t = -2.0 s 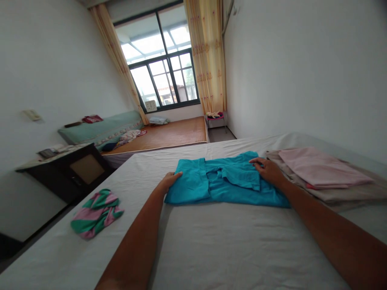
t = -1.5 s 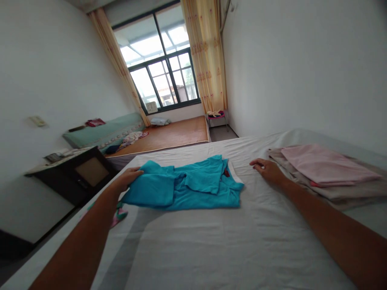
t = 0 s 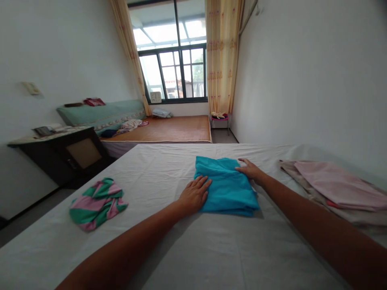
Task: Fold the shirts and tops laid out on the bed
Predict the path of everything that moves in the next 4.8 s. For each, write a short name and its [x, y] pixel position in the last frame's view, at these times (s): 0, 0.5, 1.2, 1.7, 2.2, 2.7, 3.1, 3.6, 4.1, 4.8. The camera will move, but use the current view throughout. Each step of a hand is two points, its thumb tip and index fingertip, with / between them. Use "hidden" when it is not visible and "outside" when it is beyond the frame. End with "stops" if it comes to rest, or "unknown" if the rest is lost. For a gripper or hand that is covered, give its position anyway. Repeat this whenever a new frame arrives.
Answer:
left hand: [208, 194]/[211, 182] [205, 197]/[209, 185] [210, 206]/[215, 194] [213, 199]/[216, 193] [205, 171]/[205, 166] [210, 176]/[213, 171] stops
right hand: [237, 164]/[237, 160] [218, 155]/[218, 156] [207, 149]/[205, 150] [235, 180]/[231, 172] [235, 179]/[231, 172] [221, 195]/[214, 184] [229, 186]/[224, 177] [232, 184]/[227, 176] [231, 183]/[227, 176] [221, 185]/[215, 177]

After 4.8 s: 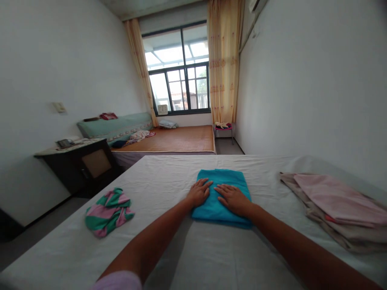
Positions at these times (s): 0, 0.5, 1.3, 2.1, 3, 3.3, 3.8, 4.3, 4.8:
turquoise T-shirt: [221, 197] [221, 197] [225, 199] [239, 194] [338, 199] stops
pink and green striped top: [108, 212] [108, 212] [108, 212] [108, 212] [108, 212] [108, 212] [108, 212] [117, 211] [205, 177]
left hand: [209, 190]/[211, 182] [208, 189]/[210, 181] [207, 190]/[208, 182] [201, 185]/[204, 182] [203, 188]/[207, 186] [202, 191]/[208, 187] [181, 192]/[184, 189] [112, 203]/[111, 205] [206, 173]/[208, 173]
right hand: [220, 198]/[215, 189] [238, 192]/[235, 185] [235, 187]/[243, 175] [250, 183]/[245, 180] unknown

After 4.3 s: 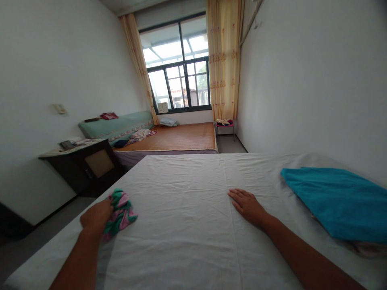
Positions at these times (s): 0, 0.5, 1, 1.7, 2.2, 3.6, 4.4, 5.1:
pink and green striped top: [120, 213] [208, 178] [216, 187] [231, 211] [229, 210] [226, 186] [220, 192] [220, 199]
left hand: [114, 205]/[114, 207] [208, 174]/[211, 174] [196, 187]/[197, 193] [196, 185]/[196, 175] [191, 184]/[192, 184] [181, 159]/[180, 156] [193, 202]/[199, 190] [183, 194]/[185, 192]
right hand: [234, 203]/[227, 194] [245, 187]/[240, 185] [240, 192]/[238, 192] [252, 184]/[251, 179] [256, 187]/[252, 183] [257, 154]/[258, 149] [248, 190]/[242, 184] [261, 195]/[259, 197]

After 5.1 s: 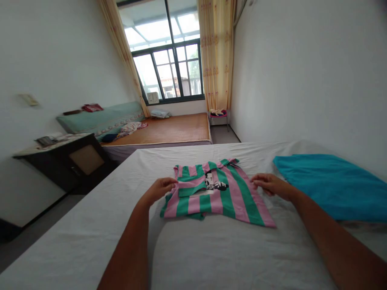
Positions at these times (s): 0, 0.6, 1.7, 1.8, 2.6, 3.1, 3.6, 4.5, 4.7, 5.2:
pink and green striped top: [215, 191] [215, 191] [212, 184] [213, 183] [217, 192] [218, 179] stops
left hand: [176, 188]/[179, 186] [186, 185]/[188, 184] [194, 219]/[200, 211] [193, 211]/[199, 208] [184, 236]/[190, 234] [185, 171]/[185, 175] [177, 185]/[182, 182] [187, 166]/[189, 170] [184, 165]/[186, 168] [201, 170]/[202, 164]
right hand: [255, 184]/[252, 185] [230, 161]/[233, 157] [252, 216]/[242, 207] [254, 209]/[242, 204] [276, 223]/[267, 222] [254, 176]/[253, 174] [257, 186]/[252, 184] [256, 186]/[252, 186] [256, 184]/[252, 183] [248, 186]/[243, 182]

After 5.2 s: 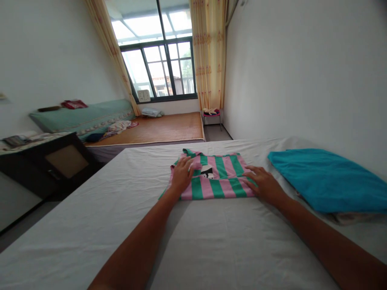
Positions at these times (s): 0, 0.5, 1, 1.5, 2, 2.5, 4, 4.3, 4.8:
pink and green striped top: [213, 176] [213, 176] [213, 176] [208, 178] [210, 177] [212, 177] [212, 182] [208, 184] [209, 184]
left hand: [194, 168]/[196, 162] [221, 194]/[222, 182] [178, 184]/[179, 176] [172, 186]/[177, 177] [171, 183]/[176, 178] [173, 184]/[178, 179] [184, 192]/[191, 187] [175, 187]/[180, 187] [192, 195]/[193, 183]
right hand: [244, 183]/[239, 179] [236, 191]/[231, 180] [242, 187]/[238, 177] [244, 193]/[240, 185] [260, 194]/[243, 189] [264, 188]/[251, 187] [182, 169]/[183, 168] [185, 173]/[184, 172] [194, 188]/[191, 183]

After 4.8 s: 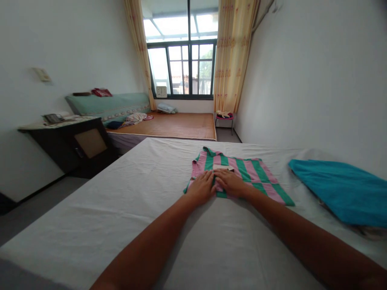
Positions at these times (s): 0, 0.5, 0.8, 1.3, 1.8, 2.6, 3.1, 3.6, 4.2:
pink and green striped top: [237, 177] [237, 177] [230, 175] [229, 176] [238, 178] [239, 180] [238, 179] [239, 181] [233, 181]
left hand: [215, 185]/[215, 175] [218, 190]/[215, 177] [217, 189]/[216, 177] [201, 164]/[202, 161] [204, 169]/[203, 161] [214, 185]/[216, 184] [202, 173]/[205, 173] [197, 177]/[205, 174] [201, 176]/[206, 171]
right hand: [217, 179]/[213, 175] [233, 168]/[230, 164] [216, 162]/[211, 160] [217, 171]/[209, 165] [254, 161]/[252, 155] [276, 177]/[271, 177] [253, 177]/[249, 169] unknown

